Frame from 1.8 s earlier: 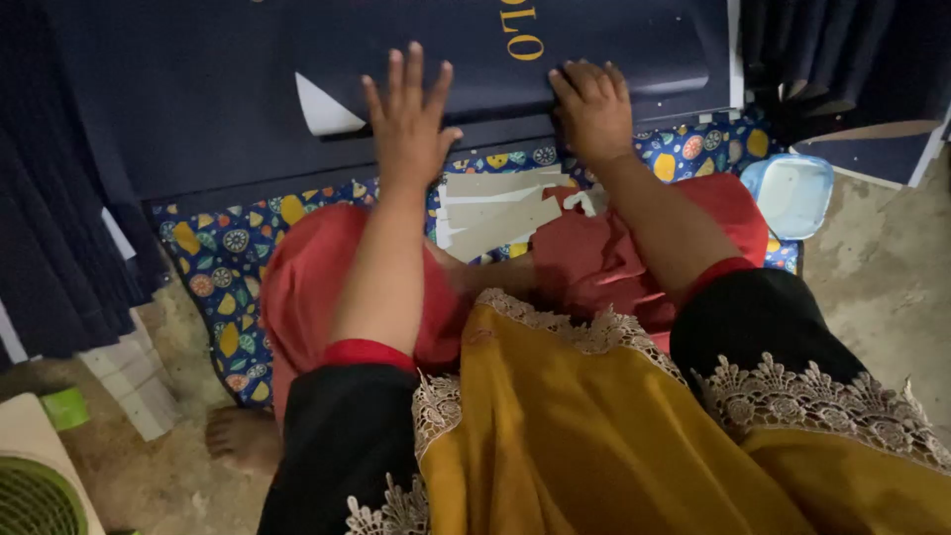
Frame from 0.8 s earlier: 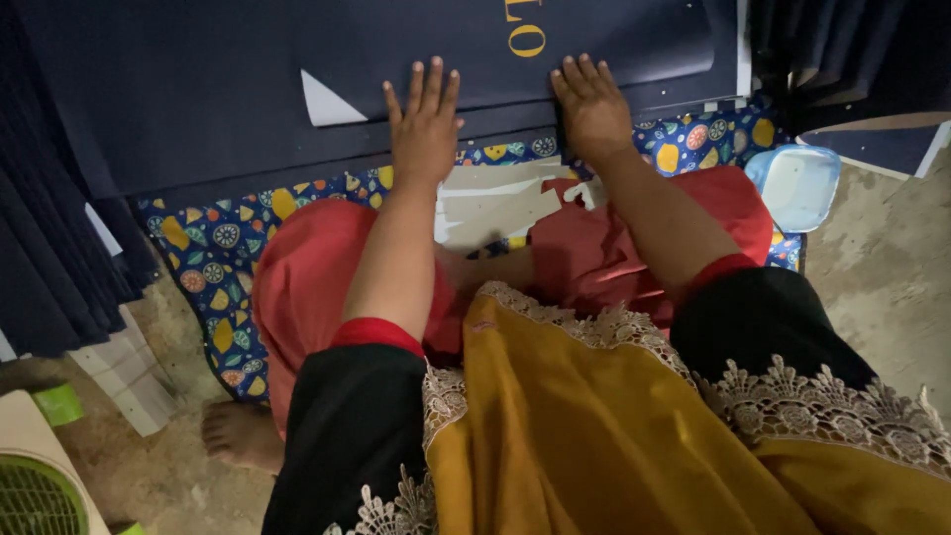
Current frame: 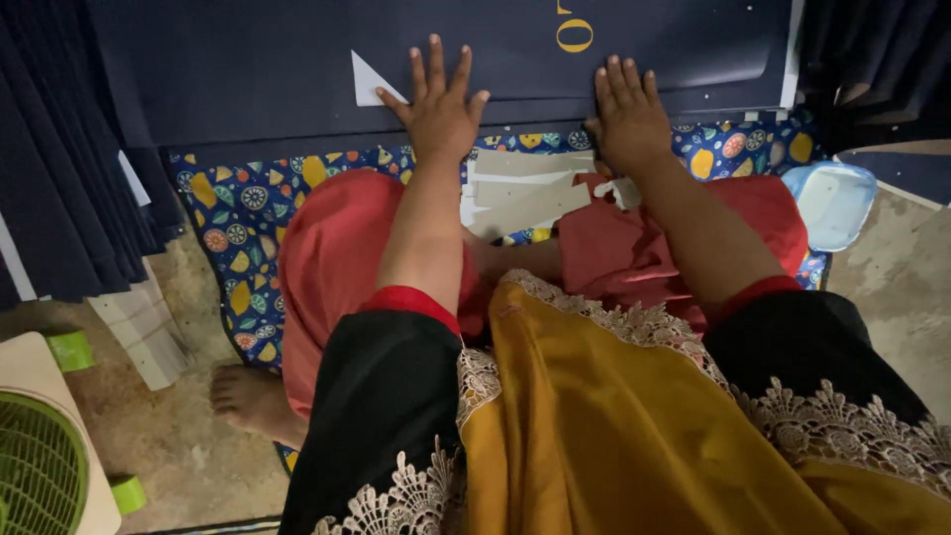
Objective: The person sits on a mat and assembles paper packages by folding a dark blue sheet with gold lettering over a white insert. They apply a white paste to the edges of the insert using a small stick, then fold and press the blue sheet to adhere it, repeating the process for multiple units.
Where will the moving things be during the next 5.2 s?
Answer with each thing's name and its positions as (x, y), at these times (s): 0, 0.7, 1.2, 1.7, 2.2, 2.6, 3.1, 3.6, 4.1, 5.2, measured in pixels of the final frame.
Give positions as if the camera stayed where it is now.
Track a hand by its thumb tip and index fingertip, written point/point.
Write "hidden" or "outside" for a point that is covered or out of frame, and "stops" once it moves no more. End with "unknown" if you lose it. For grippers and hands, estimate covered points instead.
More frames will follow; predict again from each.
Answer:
left hand: (485, 90)/(466, 46) (484, 94)/(456, 45) (469, 83)/(411, 40) stops
right hand: (588, 118)/(600, 69) (534, 134)/(550, 78) (516, 136)/(527, 86) (503, 142)/(523, 86) (663, 93)/(713, 73) (672, 95)/(733, 80) (493, 150)/(540, 88) (489, 151)/(519, 91) (453, 160)/(481, 97) (687, 88)/(728, 88)

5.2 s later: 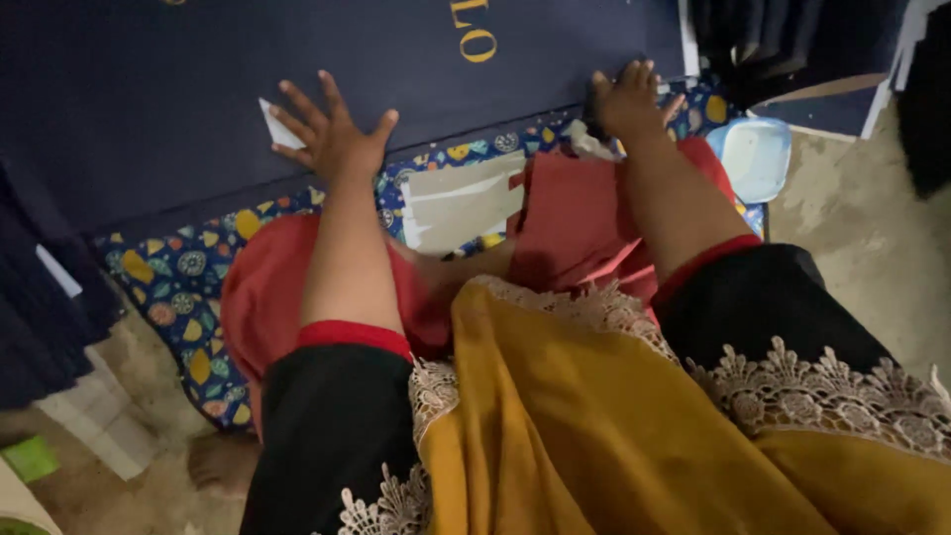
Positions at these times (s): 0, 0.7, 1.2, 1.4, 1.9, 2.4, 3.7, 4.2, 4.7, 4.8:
folded navy POLO paper bag: (453, 62) (460, 50) outside outside (373, 16) (376, 3) outside outside outside outside
left hand: (393, 114)/(319, 73) (334, 93)/(269, 86) (393, 125)/(376, 105) (404, 134)/(366, 97) (419, 166)/(398, 124) (389, 138)/(330, 97) (306, 137)/(279, 124) outside outside (41, 329)/outside
right hand: (597, 71)/(637, 63) (590, 79)/(639, 67) (499, 138)/(496, 114) (494, 142)/(482, 104) (492, 124)/(500, 80) (546, 84)/(562, 53) (507, 134)/(537, 96) (259, 212)/(237, 120) (94, 353)/(63, 287) (106, 355)/(78, 297)

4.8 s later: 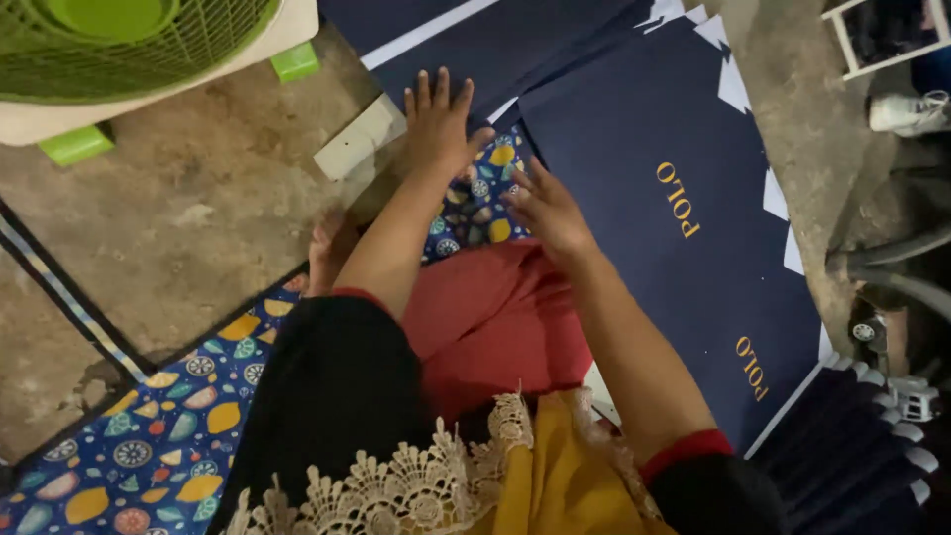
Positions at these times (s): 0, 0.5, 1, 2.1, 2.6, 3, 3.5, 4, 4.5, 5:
navy POLO sheet with cream back: (684, 245) (684, 245) (684, 245) (687, 279) (685, 279) (691, 280) (716, 289) (739, 275) (735, 260) (676, 231)
left hand: (491, 128)/(469, 80) (515, 146)/(507, 85) (701, 339)/(730, 304) (632, 346)/(654, 341) (637, 340)/(653, 342) (641, 341)/(656, 338) (740, 448)/(770, 426) (862, 390)/(847, 385) (720, 141)/(724, 128) (558, 169)/(564, 163)
right hand: (518, 191)/(534, 161) (575, 201)/(579, 174) (715, 413)/(713, 401) (659, 396)/(653, 385) (660, 395)/(649, 389) (724, 417)/(693, 412) (696, 398)/(695, 409) (684, 403)/(725, 411) (675, 428)/(771, 412) (763, 422)/(786, 399)

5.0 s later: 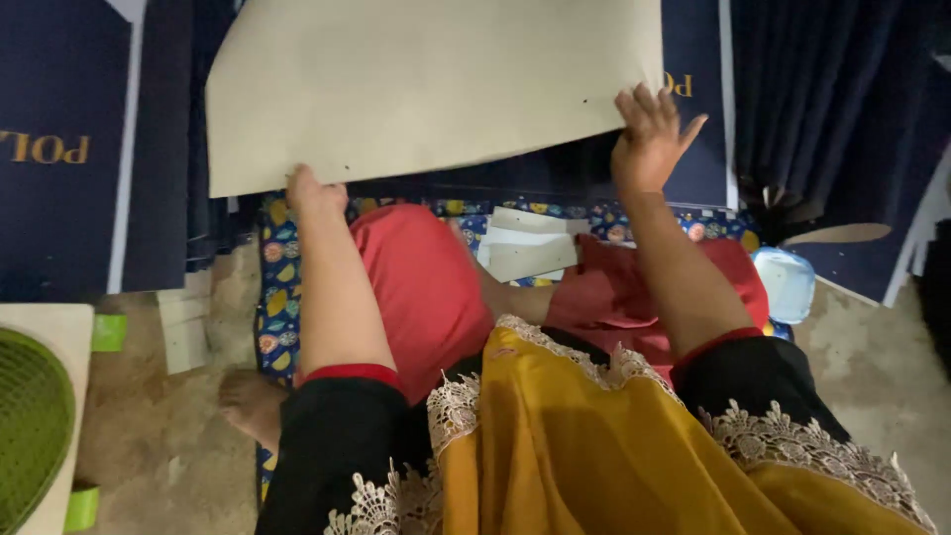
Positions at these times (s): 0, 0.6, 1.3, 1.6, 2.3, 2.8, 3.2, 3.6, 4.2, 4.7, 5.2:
navy POLO sheet with cream back: (431, 82) (494, 103) (480, 139) (479, 148) (487, 135) (488, 153) (486, 160) (483, 168) stops
left hand: (303, 160)/(305, 151) (314, 177)/(316, 191) (530, 195)/(502, 169) (501, 196)/(467, 189) (503, 178)/(488, 155) (519, 200)/(514, 169) (520, 199)/(515, 176) (531, 208)/(534, 181) (530, 212)/(539, 187) (547, 206)/(548, 209) (539, 204)/(547, 208)
right hand: (630, 133)/(618, 98) (686, 161)/(680, 142) (625, 207)/(627, 183) (591, 224)/(584, 217) (593, 217)/(594, 189) (593, 206)/(588, 203) (569, 222)/(565, 220) (571, 210)/(568, 201) (566, 210)/(561, 202) (571, 208)/(565, 198) (561, 208)/(558, 196)

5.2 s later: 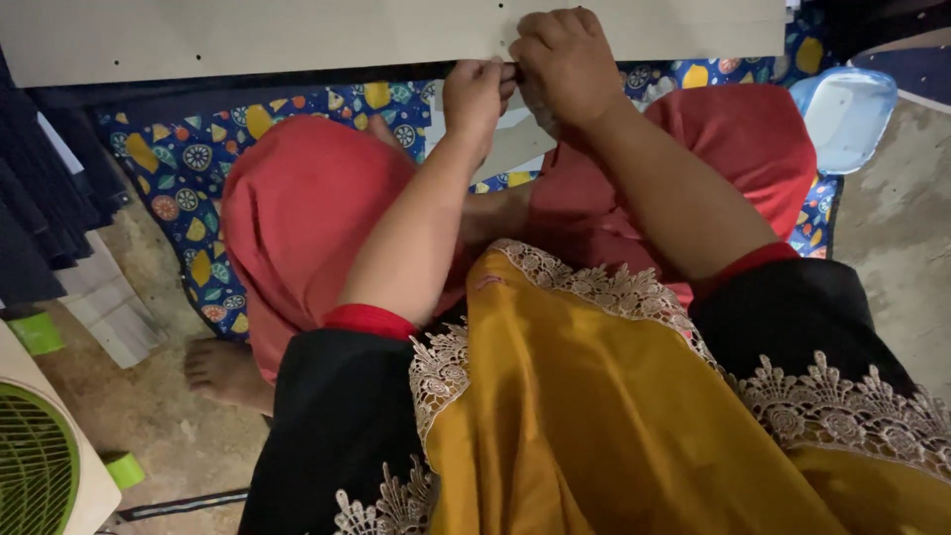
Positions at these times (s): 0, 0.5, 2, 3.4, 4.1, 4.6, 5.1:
navy POLO sheet with cream back: (394, 33) (326, 44) (284, 15) outside outside (283, 35) outside
left hand: (496, 63)/(509, 66) (498, 48)/(509, 40) (497, 46)/(506, 49) (509, 15)/(508, 41) (508, 15)/(507, 45) (535, 27)/(549, 26) (543, 26)/(551, 18)
right hand: (527, 66)/(520, 47) (527, 38)/(524, 35) (575, 39)/(575, 12) (527, 36)/(531, 19) (532, 34)/(533, 34) (548, 27)/(577, 4) (575, 71)/(584, 49)

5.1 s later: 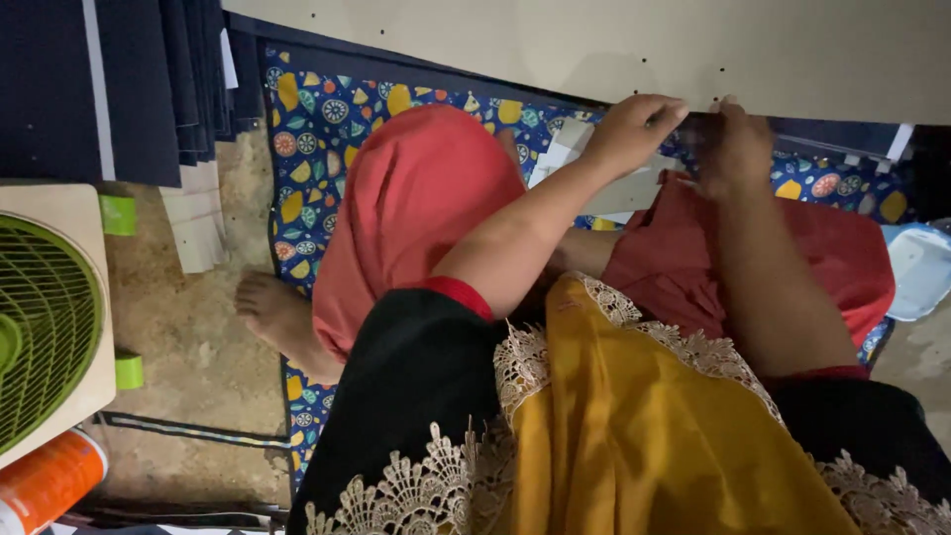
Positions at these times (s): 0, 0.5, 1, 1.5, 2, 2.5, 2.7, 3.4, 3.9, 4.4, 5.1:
navy POLO sheet with cream back: (594, 42) (599, 31) (574, 55) stops
bunch of white cardboard strips: hidden hidden (626, 156) (631, 160) (653, 164) (655, 164) (658, 161) (661, 164) (671, 174) (665, 172) (632, 125)
left hand: (682, 110)/(684, 106) (628, 147)/(645, 110) (604, 149)/(615, 131) (652, 135)/(650, 142) (655, 186)/(674, 140) (665, 173)/(683, 135) (669, 170)/(689, 141) (666, 166)/(685, 135) (667, 169)/(684, 138) (658, 157)/(673, 122) (649, 118)/(649, 78)
right hand: (683, 155)/(699, 140) (651, 170)/(661, 136) (664, 155)/(657, 150) (695, 130)/(718, 120) (706, 134)/(713, 116) (686, 150)/(702, 113) (689, 145)/(704, 111) (689, 149)/(701, 123) (682, 149)/(687, 127) (683, 144)/(687, 121) (717, 140)/(776, 115)

